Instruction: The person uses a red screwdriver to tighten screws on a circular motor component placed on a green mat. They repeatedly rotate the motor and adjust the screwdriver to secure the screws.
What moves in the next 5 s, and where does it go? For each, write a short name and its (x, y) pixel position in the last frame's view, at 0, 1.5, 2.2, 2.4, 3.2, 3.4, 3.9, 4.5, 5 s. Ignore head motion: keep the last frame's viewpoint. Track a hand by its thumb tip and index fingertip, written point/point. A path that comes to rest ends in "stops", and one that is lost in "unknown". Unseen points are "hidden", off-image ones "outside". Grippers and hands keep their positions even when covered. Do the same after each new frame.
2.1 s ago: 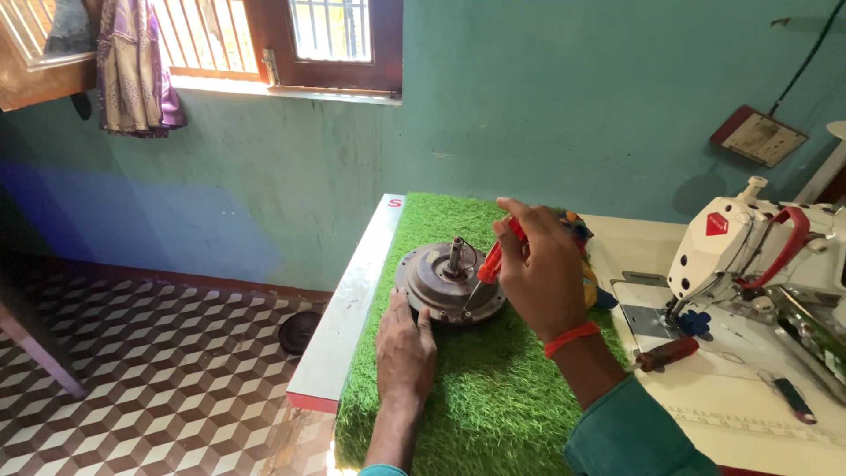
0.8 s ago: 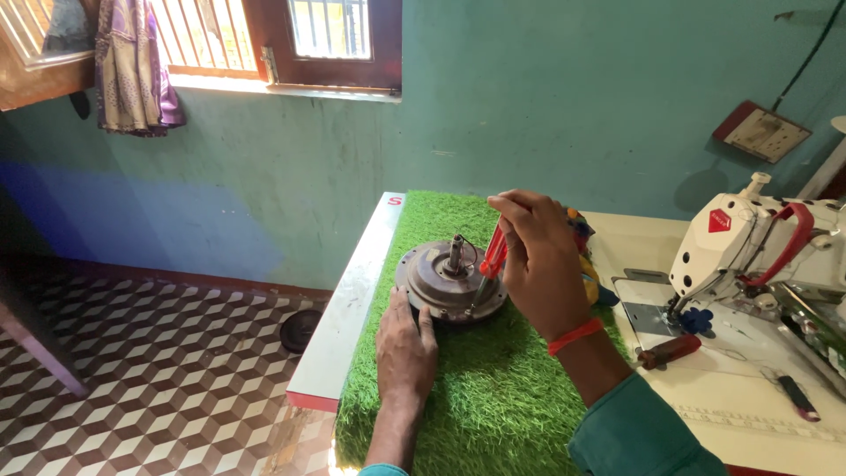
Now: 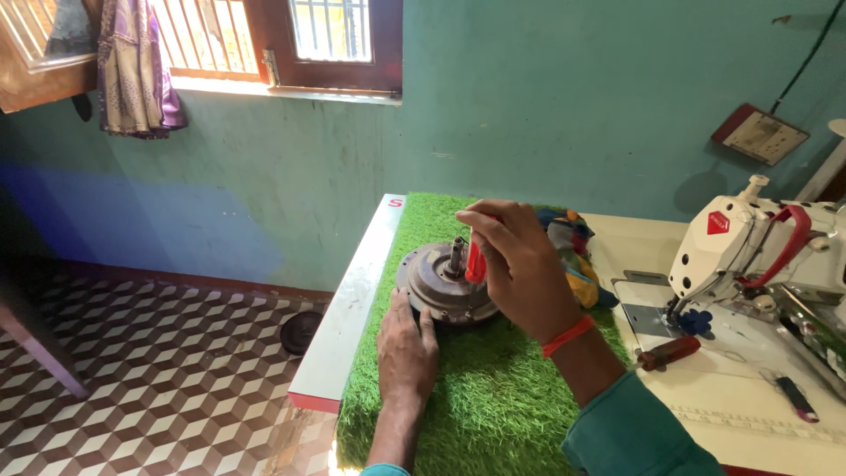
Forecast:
red-handled screwdriver: (475, 268) (492, 265) (491, 262) (491, 263) (519, 260) (521, 259) (519, 260) (522, 257) (506, 255)
left hand: (426, 310)/(399, 289) (460, 322)/(397, 289) (461, 322)/(398, 288) (461, 322)/(398, 289) (447, 316)/(412, 290) (442, 313)/(414, 289) (442, 313)/(414, 289) (432, 313)/(411, 291) (431, 311)/(401, 290)
right hand: (480, 233)/(464, 213) (509, 223)/(501, 204) (505, 220)/(499, 203) (509, 219)/(500, 201) (532, 233)/(564, 206) (535, 233)/(567, 207) (534, 235)/(566, 206) (533, 231)/(568, 199) (507, 231)/(538, 185)

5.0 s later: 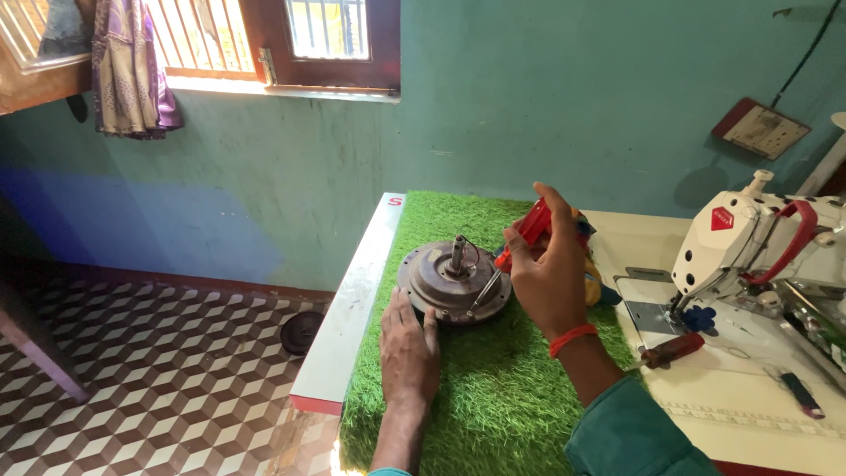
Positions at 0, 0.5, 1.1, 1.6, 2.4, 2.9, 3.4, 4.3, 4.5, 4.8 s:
red-handled screwdriver: (508, 255) (492, 247) (481, 251) (483, 263) (497, 277) (506, 279) (487, 283) (474, 289) stops
left hand: (432, 312)/(402, 291) (434, 313)/(400, 291) (437, 313)/(402, 291) (459, 328)/(400, 289) (464, 335)/(445, 306) (460, 332)/(461, 324) (461, 332)/(464, 322) (461, 338)/(442, 295) (459, 335)/(427, 285) (461, 332)/(424, 282)
right hand: (508, 230)/(540, 184) (484, 233)/(502, 180) (463, 235)/(478, 194) (485, 207)/(477, 208) (505, 204)/(488, 216) (542, 198)/(518, 237) (518, 194)/(495, 238) (475, 200)/(468, 241) (477, 206)/(474, 244) (474, 196)/(472, 248)

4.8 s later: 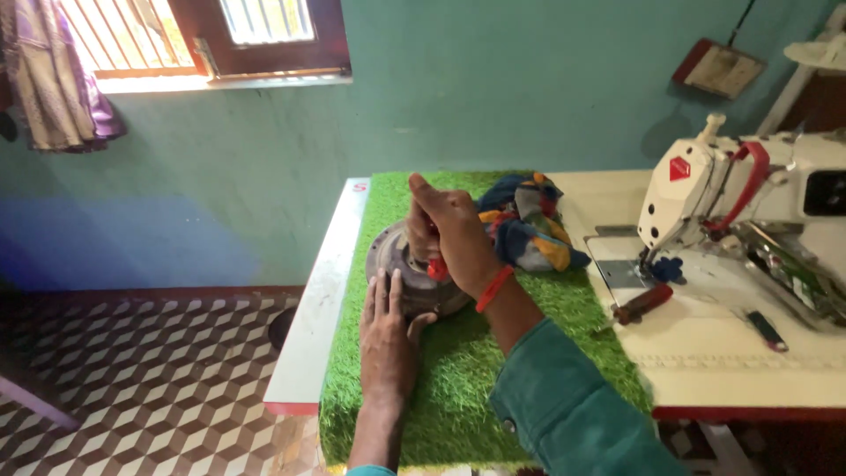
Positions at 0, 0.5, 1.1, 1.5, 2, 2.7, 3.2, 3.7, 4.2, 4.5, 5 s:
red-handled screwdriver: (436, 270) (447, 262) (461, 254) (445, 265) (457, 242) (463, 255) (452, 239) (455, 247) (477, 242) (463, 252) (408, 211)
left hand: (434, 313)/(391, 267) (437, 318)/(398, 267) (456, 321)/(394, 265) (456, 320)/(395, 266) stops
right hand: (422, 171)/(428, 227) (381, 212)/(394, 255) (452, 166)/(442, 208) (428, 192)/(438, 233) (448, 161)/(448, 198) (449, 174)/(461, 214) (445, 154)/(439, 199) (433, 175)/(445, 219) (521, 137)/(495, 183) (458, 166)/(473, 202) (393, 203)/(418, 213)

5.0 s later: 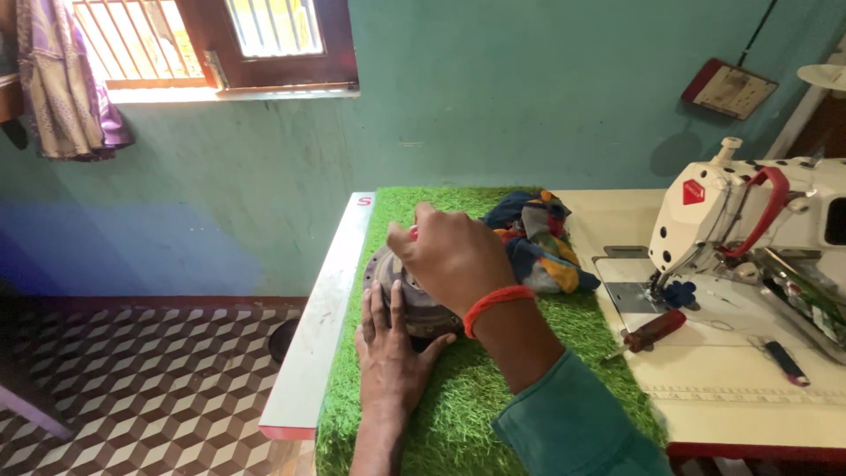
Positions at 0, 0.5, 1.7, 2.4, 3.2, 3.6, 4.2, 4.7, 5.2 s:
red-handled screwdriver: (414, 234) (464, 277) (466, 292) (473, 287) (471, 284) (470, 283) (537, 260) (529, 292) (540, 297)
right hand: (399, 227)/(424, 235) (455, 261)/(463, 253) (440, 262)/(432, 230) (459, 254)/(472, 228) (438, 252)/(463, 222) (455, 256)/(477, 229) (534, 263)/(514, 256) (531, 292)/(527, 285) (450, 314)/(453, 305)

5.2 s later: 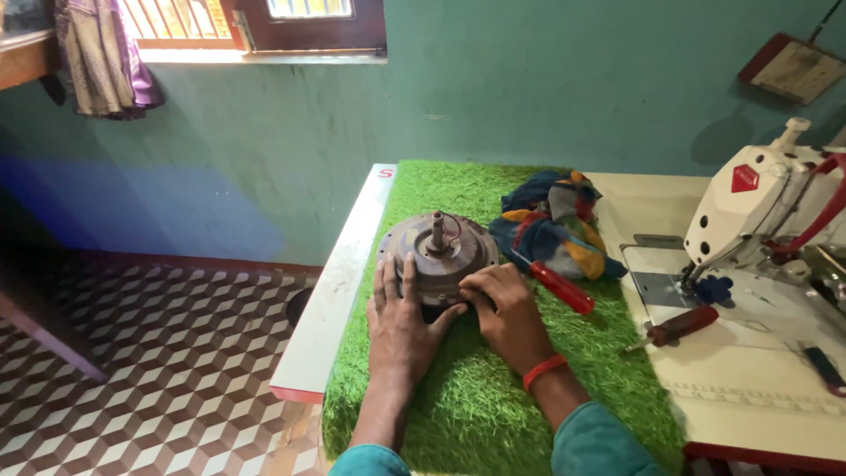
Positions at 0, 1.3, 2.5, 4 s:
red-handled screwdriver: (554, 282) (554, 282) (546, 271) (469, 244)
left hand: (461, 313)/(403, 256) (442, 309)/(429, 279) (431, 309)/(435, 286) (442, 315)/(391, 273)
right hand: (462, 296)/(466, 288) (506, 290)/(504, 290) (552, 290)/(558, 273) (472, 221)/(485, 173)

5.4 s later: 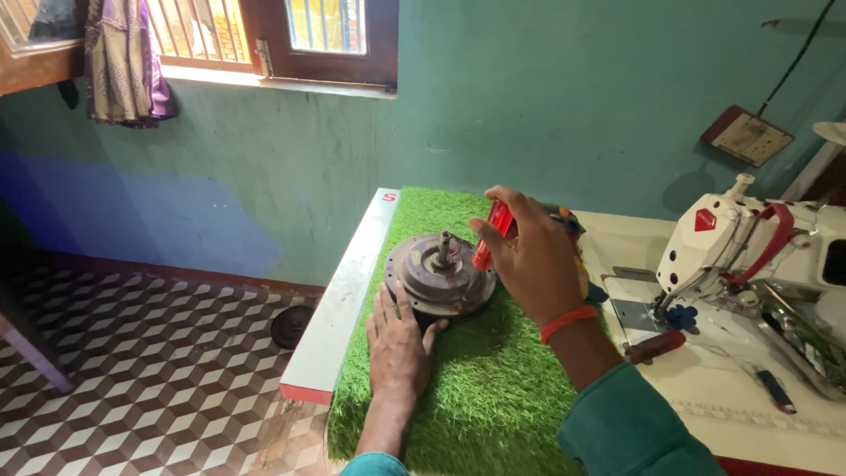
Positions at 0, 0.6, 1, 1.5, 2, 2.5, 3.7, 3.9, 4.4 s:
red-handled screwdriver: (486, 247) (479, 251) (488, 268) (488, 269) (477, 270) (478, 272) (482, 273) (475, 271) (470, 268)
right hand: (473, 223)/(492, 192) (478, 203)/(476, 201) (501, 185)/(480, 201) (489, 199)/(482, 237) (469, 204)/(460, 235) (468, 206)/(457, 237) (463, 238)/(487, 224) (469, 254)/(469, 216) (452, 231)/(471, 217)

